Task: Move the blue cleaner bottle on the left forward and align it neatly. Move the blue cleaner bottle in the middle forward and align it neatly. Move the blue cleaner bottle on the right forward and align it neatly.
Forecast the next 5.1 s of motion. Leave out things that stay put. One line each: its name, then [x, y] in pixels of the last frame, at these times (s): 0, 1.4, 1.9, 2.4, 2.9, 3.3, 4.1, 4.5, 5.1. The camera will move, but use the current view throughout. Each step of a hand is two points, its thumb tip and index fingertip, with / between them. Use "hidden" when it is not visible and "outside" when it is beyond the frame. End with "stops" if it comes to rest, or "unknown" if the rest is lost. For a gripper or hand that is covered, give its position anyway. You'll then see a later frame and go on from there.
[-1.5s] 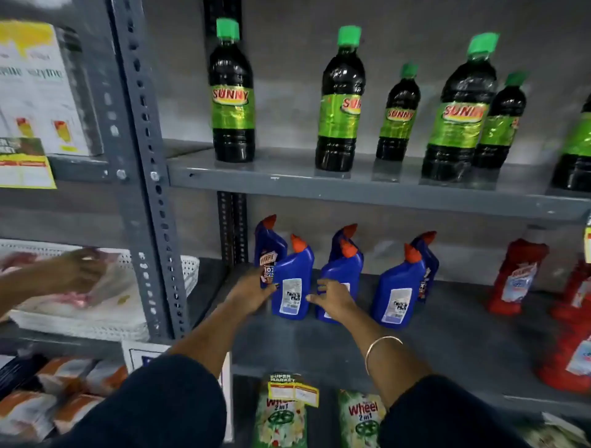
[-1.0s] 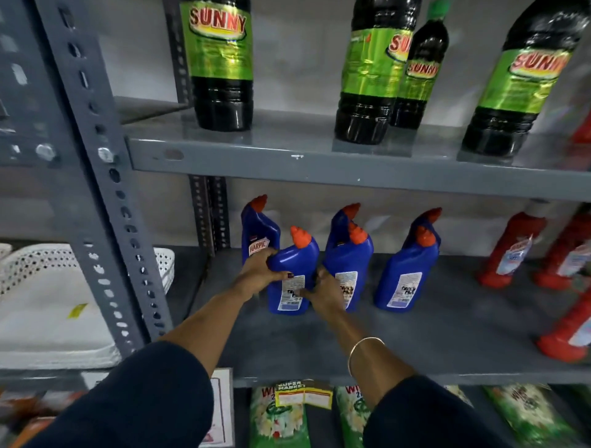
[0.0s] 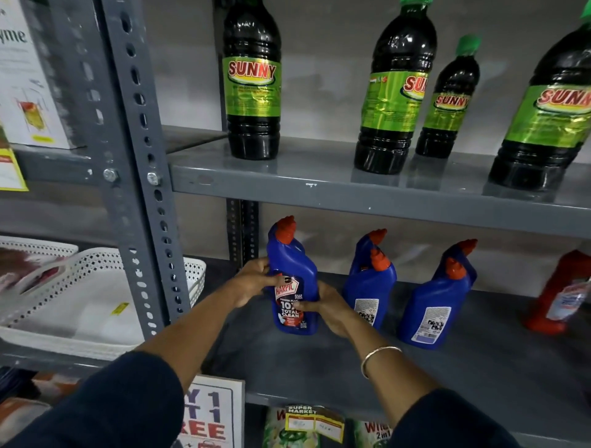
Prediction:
blue Harpic cleaner bottle: [294, 282] [286, 296] stops
blue Harpic cleaner bottle: [369, 293] [369, 293] [370, 295] [373, 266] [375, 297] [373, 308] [367, 304] stops
blue Harpic cleaner bottle: [433, 307] [433, 307] [433, 307] [433, 307] [433, 307] [433, 307] [433, 307] [432, 307] [457, 286]
left hand: [289, 284]/[290, 267] [369, 287]/[359, 258] [375, 297]/[363, 282] [388, 268]/[362, 255] [378, 294]/[377, 275] [382, 312]/[369, 284] [448, 280]/[433, 254] [442, 307]/[429, 287] [467, 270]/[461, 276]
right hand: [292, 310]/[294, 285] [369, 334]/[380, 313] [370, 320]/[371, 306] [347, 304]/[369, 284] [369, 327]/[366, 299] [375, 335]/[375, 306] [442, 336]/[450, 323] [431, 330]/[432, 313] [431, 314]/[437, 296]

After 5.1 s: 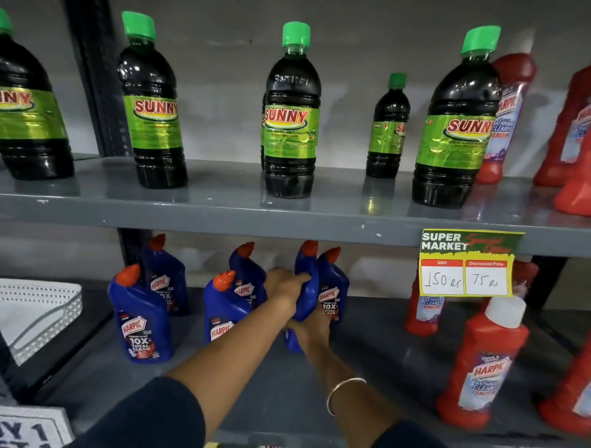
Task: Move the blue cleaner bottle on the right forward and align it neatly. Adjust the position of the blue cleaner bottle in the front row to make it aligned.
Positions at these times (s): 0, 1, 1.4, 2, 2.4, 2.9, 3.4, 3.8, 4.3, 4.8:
blue Harpic cleaner bottle: [140, 317] [140, 317] [140, 317] [140, 317] [140, 317] [140, 317] [140, 317] [140, 317] [141, 318] [127, 350]
blue Harpic cleaner bottle: [225, 312] [225, 312] [225, 312] [225, 312] [225, 312] [231, 326] [229, 351] stops
blue Harpic cleaner bottle: [305, 292] [294, 319] [299, 327] [311, 351] stops
left hand: [309, 276]/[299, 281] [294, 331]/[285, 306] [294, 352]/[287, 334] [284, 372]/[269, 359] [211, 342]/[206, 333] [218, 339]/[216, 330] [214, 371]/[212, 351] [123, 341]/[123, 342] [127, 321]/[129, 315] [118, 353]/[121, 346]
right hand: [283, 322]/[298, 304] [296, 351]/[303, 320] [299, 367]/[306, 339] [313, 420]/[327, 411] [244, 360]/[256, 349] [232, 350]/[243, 340] [228, 387]/[248, 382] [153, 377]/[172, 371] [141, 340]/[166, 323] [129, 371]/[142, 352]

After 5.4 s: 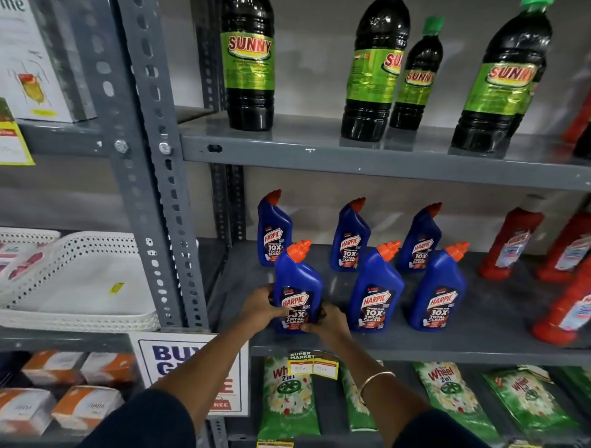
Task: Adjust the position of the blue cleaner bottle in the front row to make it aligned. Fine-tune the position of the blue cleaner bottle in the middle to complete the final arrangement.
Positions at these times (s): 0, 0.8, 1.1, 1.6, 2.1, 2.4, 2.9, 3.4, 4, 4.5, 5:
blue Harpic cleaner bottle: [296, 289] [267, 288] stops
left hand: [291, 313]/[285, 293] [261, 314]/[259, 293] [262, 314]/[258, 294] [285, 317]/[269, 288] [360, 323]/[348, 303] [362, 324]/[348, 307] [362, 330]/[350, 310] [364, 329]/[351, 311] [360, 328]/[349, 312] [358, 329]/[348, 310] [407, 350]/[398, 329]
right hand: [300, 331]/[312, 313] [271, 327]/[286, 311] [271, 327]/[285, 309] [323, 324]/[332, 323] [372, 331]/[382, 318] [376, 330]/[382, 317] [375, 333]/[382, 319] [375, 335]/[380, 321] [373, 334]/[382, 324] [374, 336]/[384, 327] [440, 325]/[457, 316]

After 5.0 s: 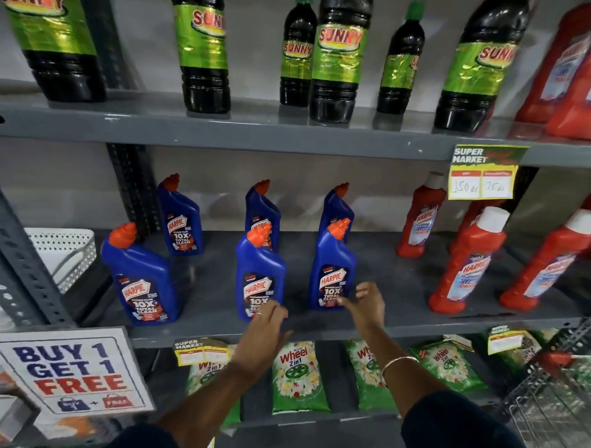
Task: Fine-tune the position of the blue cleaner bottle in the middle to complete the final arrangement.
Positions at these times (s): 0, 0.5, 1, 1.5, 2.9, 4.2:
blue Harpic cleaner bottle: [332, 268] [340, 267] [353, 269] [355, 269] [358, 273] [361, 276]
left hand: [292, 330]/[287, 310] [339, 297]/[325, 288] [345, 307]/[336, 293] [343, 306]/[336, 290] [345, 312]/[339, 294] [251, 316]/[242, 300]
right hand: [336, 302]/[353, 293] [349, 305]/[351, 290] [362, 308]/[364, 292] [363, 307]/[368, 293] [364, 314]/[369, 297] [277, 318]/[287, 306]

